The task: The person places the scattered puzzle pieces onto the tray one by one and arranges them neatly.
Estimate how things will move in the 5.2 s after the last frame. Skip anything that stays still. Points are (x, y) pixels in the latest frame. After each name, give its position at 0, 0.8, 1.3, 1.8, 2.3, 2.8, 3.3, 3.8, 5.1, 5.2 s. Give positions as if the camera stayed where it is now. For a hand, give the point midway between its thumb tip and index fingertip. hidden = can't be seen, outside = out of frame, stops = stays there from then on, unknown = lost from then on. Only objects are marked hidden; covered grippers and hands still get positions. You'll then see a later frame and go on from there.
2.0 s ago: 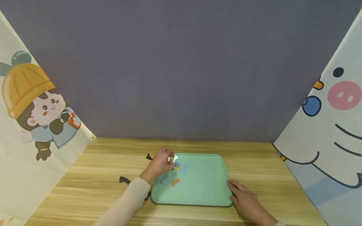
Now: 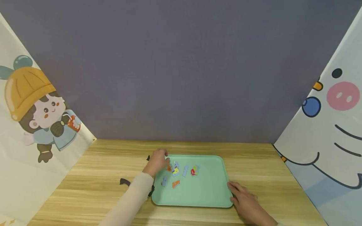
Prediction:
blue triangular puzzle piece with black back: (148, 158) hidden hidden hidden hidden (144, 164) (146, 161) (150, 163) (191, 185) (191, 185)
left hand: (169, 159) (157, 157) (150, 159) (148, 163) (143, 162) (143, 166) (145, 165) (150, 167) (187, 189) (188, 189)

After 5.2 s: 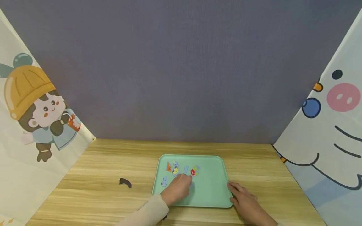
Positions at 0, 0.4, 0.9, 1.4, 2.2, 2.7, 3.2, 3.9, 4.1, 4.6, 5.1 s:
curved blue puzzle piece with black back: (126, 181) (126, 181) (126, 181) (127, 182) (130, 182) (134, 183) (134, 177) (135, 181) (136, 180) (152, 175) (175, 177)
left hand: (187, 189) (183, 183) (161, 176) (134, 178) (128, 185) (130, 185) (129, 182) (133, 186) (135, 186) (151, 180) (175, 182)

